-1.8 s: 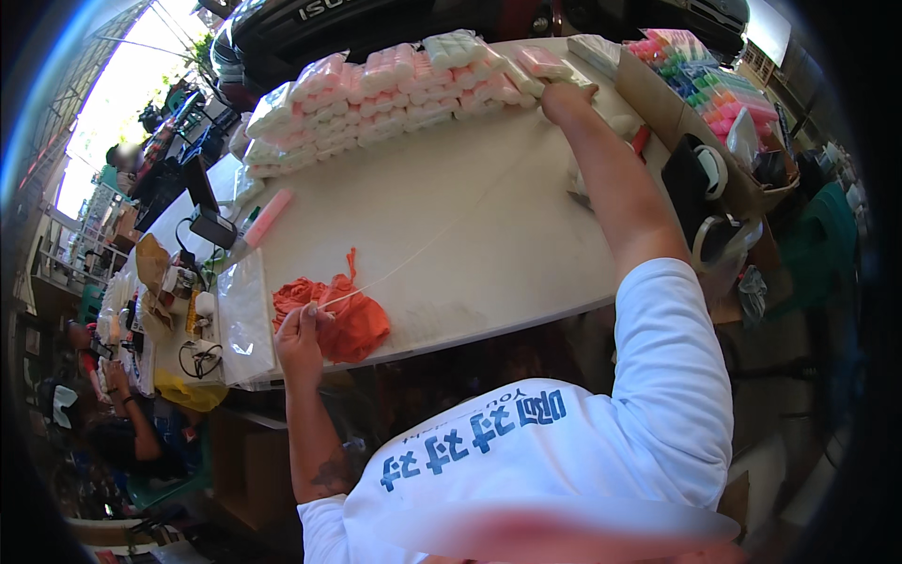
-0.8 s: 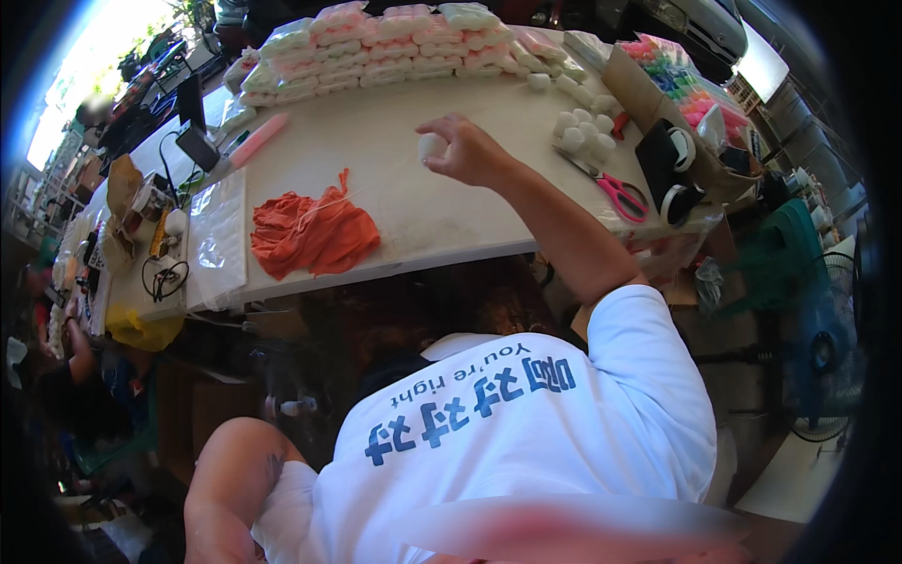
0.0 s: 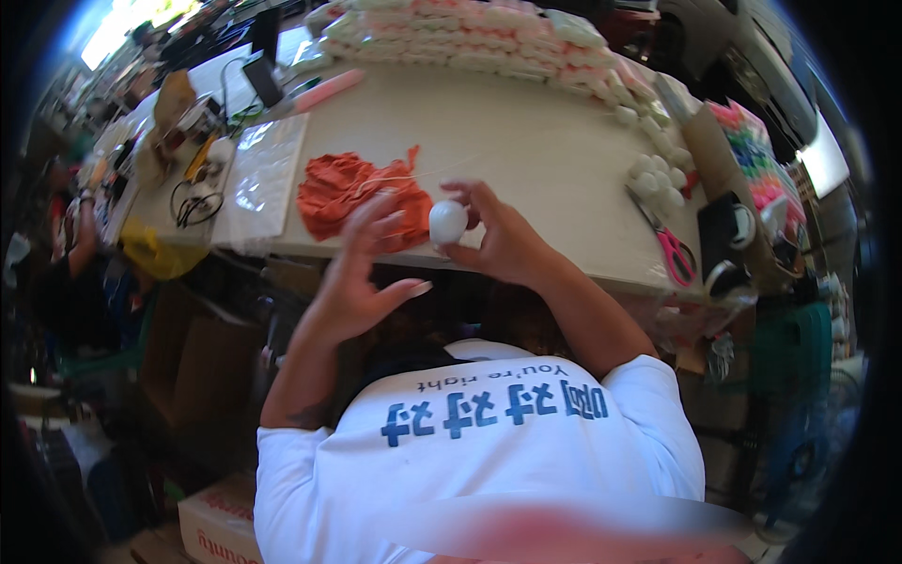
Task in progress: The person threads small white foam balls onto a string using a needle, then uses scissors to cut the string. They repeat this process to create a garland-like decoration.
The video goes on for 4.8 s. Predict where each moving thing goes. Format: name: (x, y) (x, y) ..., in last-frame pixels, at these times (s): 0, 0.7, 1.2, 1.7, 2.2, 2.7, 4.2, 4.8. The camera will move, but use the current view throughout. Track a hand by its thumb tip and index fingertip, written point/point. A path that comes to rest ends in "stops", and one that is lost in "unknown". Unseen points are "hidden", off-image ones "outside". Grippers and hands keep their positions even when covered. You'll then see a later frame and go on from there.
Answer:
thin white string with needle: (383, 180) (367, 190) (405, 200) (446, 200) (462, 196) (461, 203) (380, 187) (390, 182)
white foam ball: (447, 221) (318, 225) (349, 219) (355, 193) (405, 200) (422, 210) (532, 130) (558, 122)
left hand: (405, 296)/(373, 204) (309, 211)/(322, 202) (393, 209)/(387, 195) (342, 165)/(357, 160) (367, 184)/(396, 173) (397, 196)/(408, 172) (328, 184)/(338, 177) (360, 194)/(359, 175)
right hand: (449, 250)/(448, 201) (380, 185)/(382, 171) (418, 200)/(422, 196) (463, 208)/(468, 207) (488, 210)/(494, 211) (484, 217)/(479, 210) (541, 134)/(529, 113) (570, 151)/(574, 132)

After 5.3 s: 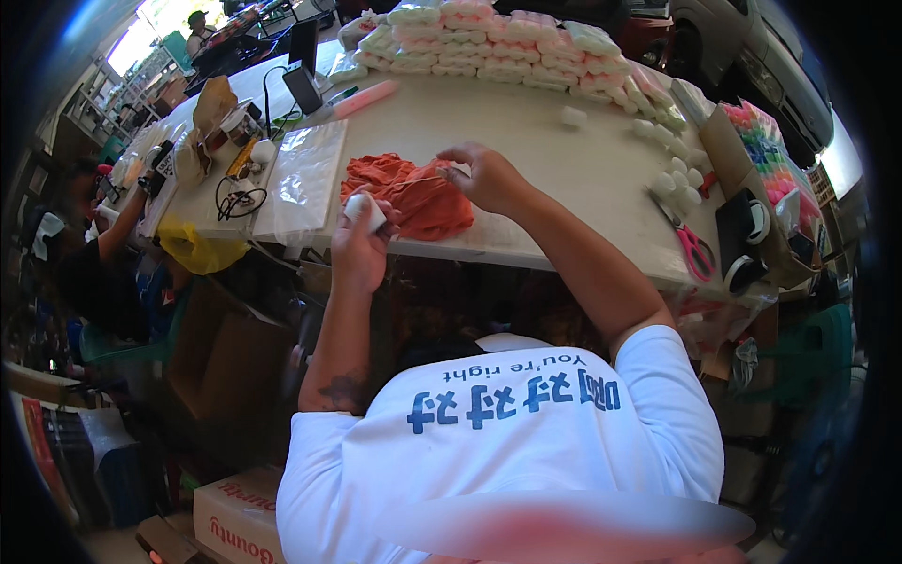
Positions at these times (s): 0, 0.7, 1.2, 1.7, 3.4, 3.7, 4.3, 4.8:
thin white string with needle: (427, 176) (438, 195) (445, 185) (443, 189) (444, 155) (435, 175) (425, 186) (423, 186)
white foam ball: (364, 213) (390, 184) (395, 187) (396, 186) (523, 124) (581, 124) stops
white foam ball: hidden hidden hidden hidden hidden hidden (638, 160) (382, 213)
left hand: (367, 204)/(368, 190) (369, 178)/(389, 174) (373, 179)/(394, 175) (380, 179)/(394, 175) (362, 185)/(374, 173) (395, 176)/(402, 167) (409, 214)/(393, 184) (388, 217)/(373, 186)
right hand: (435, 177)/(435, 161) (456, 195)/(455, 190) (464, 191)/(466, 187) (464, 194)/(465, 190) (526, 138)/(529, 120) (606, 124)/(602, 109) (628, 165)/(633, 151) (431, 191)/(432, 172)

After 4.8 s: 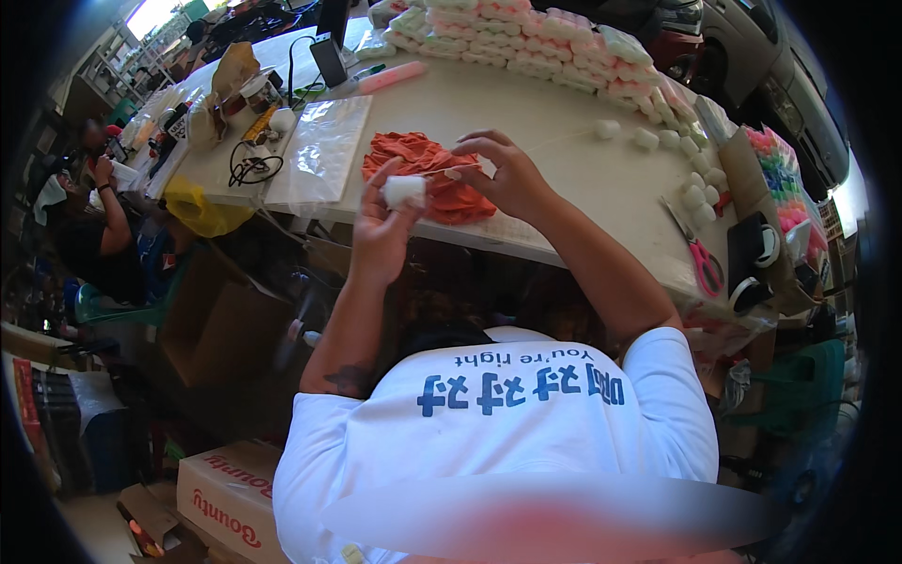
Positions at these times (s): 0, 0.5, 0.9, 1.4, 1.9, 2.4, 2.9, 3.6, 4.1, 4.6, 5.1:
thin white string with needle: (448, 169) (452, 168) (467, 165) (470, 164) (469, 169) (485, 155) (448, 162) (459, 153) (478, 159) (496, 155) (489, 162)
white foam ball: (404, 192) (405, 170) (424, 166) (427, 165) (426, 161) (455, 154) (482, 162) (604, 123) (612, 130) stops
white foam ball: hidden hidden hidden hidden hidden hidden hidden hidden hidden (597, 175) (472, 192)
left hand: (411, 196)/(398, 163) (384, 165)/(409, 162) (398, 159)/(427, 156) (401, 158)/(427, 156) (406, 157)/(426, 152) (446, 156)/(448, 143) (452, 158)/(464, 140) (441, 150)/(454, 143) (451, 157)/(457, 145) (473, 158)/(482, 149) (461, 172)/(471, 155)
right hand: (456, 175)/(458, 156) (474, 174)/(468, 167) (486, 171)/(485, 164) (488, 171)/(486, 165) (485, 178)/(483, 172) (495, 168)/(484, 153) (481, 185)/(476, 146) (614, 130)/(610, 106) (662, 200)/(679, 178) (590, 191)/(590, 164) (501, 174)/(498, 129)

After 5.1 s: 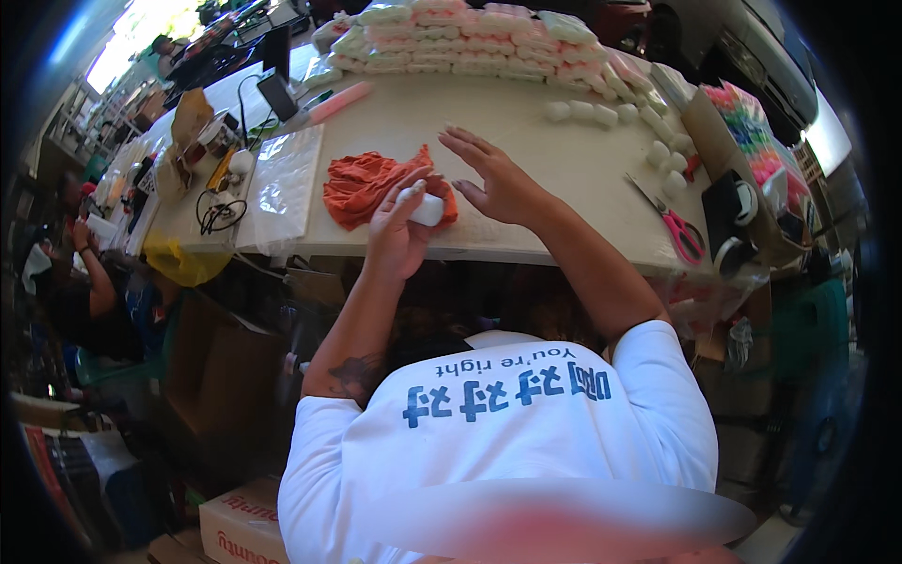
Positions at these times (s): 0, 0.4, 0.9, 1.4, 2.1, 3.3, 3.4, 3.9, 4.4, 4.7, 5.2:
thin white string with needle: (440, 173) (446, 177) (447, 177) (444, 183) (525, 142) (499, 160) (429, 174) (419, 188) (442, 183) stops
white foam ball: (423, 209) (391, 194) (395, 191) (403, 187) (439, 180) (531, 147) stops
white foam ball: hidden hidden hidden hidden hidden (422, 208) (396, 199) (368, 190) (392, 184) (399, 184) (399, 187)
left hand: (413, 188)/(422, 169) (375, 180)/(395, 168) (381, 180)/(399, 169) (396, 179)/(399, 165) (395, 173)/(412, 154) (448, 226)/(433, 174) (428, 210)/(422, 176) (346, 184)/(369, 175) (366, 181)/(400, 172) (370, 181)/(408, 171) (371, 183)/(412, 176)
right hand: (454, 183)/(444, 139) (473, 175)/(469, 170) (472, 180)/(468, 175) (466, 186)/(462, 181) (462, 201)/(445, 164) (431, 219)/(424, 183) (436, 194)/(428, 157) (444, 193)/(436, 182) (467, 184)/(469, 179) stops

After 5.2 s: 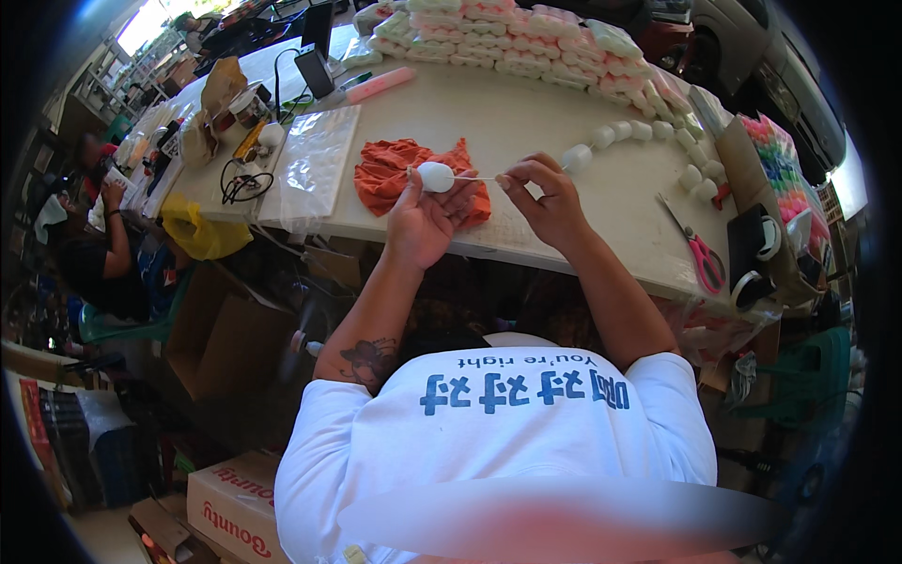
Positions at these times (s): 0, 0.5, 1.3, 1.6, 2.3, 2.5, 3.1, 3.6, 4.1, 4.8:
thin white string with needle: (479, 179) (487, 173) (489, 185) (488, 186) (494, 181) (493, 181) (503, 194) (519, 144) (499, 173) (497, 176)
white foam ball: (434, 178) (439, 159) (454, 172) (447, 171) (453, 171) (460, 169) (490, 187) (446, 184) (437, 170) (456, 175)
left hand: (406, 171)/(447, 169) (394, 159)/(430, 150) (417, 166)/(461, 169) (417, 165)/(453, 165) (460, 185)/(442, 157) (460, 185)/(447, 157) (483, 206)/(465, 162) (468, 192)/(437, 153) (417, 165)/(430, 162) (437, 171)/(452, 169)
right hand: (503, 183)/(507, 178) (511, 178)/(517, 177) (513, 193)/(518, 186) (512, 191)/(517, 184) (518, 186)/(525, 182) (516, 187)/(525, 184) (510, 194)/(505, 176) (548, 166)/(545, 152) (526, 180)/(530, 175) (516, 184)/(520, 179)

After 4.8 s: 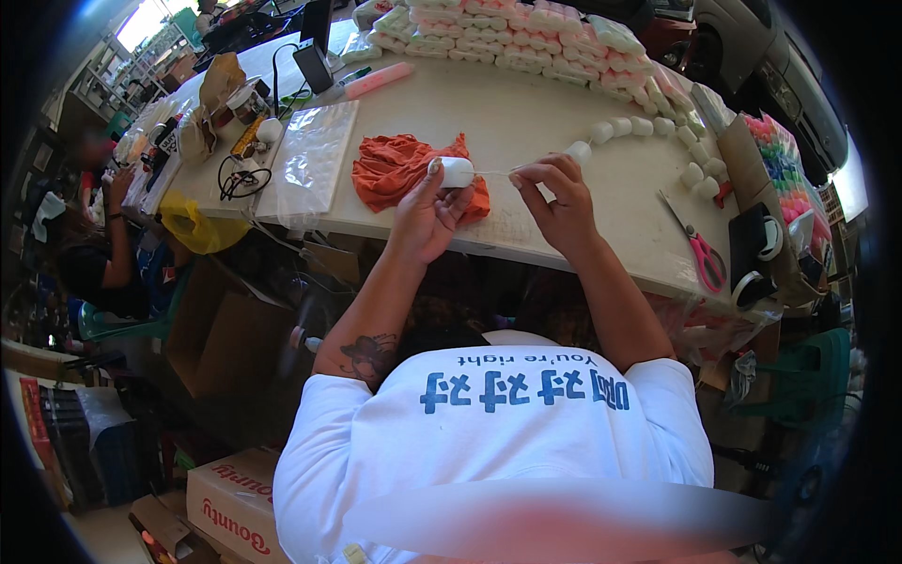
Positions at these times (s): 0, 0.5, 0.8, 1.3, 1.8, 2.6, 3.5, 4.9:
thin white string with needle: (496, 172) (495, 179) (442, 166) (450, 158) (468, 156) (525, 136) (462, 179) (473, 185)
white foam ball: (452, 172) (470, 181) (498, 177) (544, 148) (562, 126) stops
white foam ball: hidden hidden hidden hidden hidden (449, 174) (424, 171) (441, 179)
left hand: (435, 167)/(451, 165) (461, 182)/(454, 170) (453, 177)/(457, 167) (401, 155)/(404, 153) (435, 161)/(439, 156) (454, 174)/(465, 154) (391, 162)/(445, 154) (459, 193)/(441, 164)
right hand: (516, 181)/(520, 176) (508, 186)/(496, 160) (487, 206)/(483, 168) (545, 163)/(534, 139) (670, 151)/(675, 135) (460, 189)/(454, 136) (479, 186)/(480, 181) (489, 194)/(488, 187)

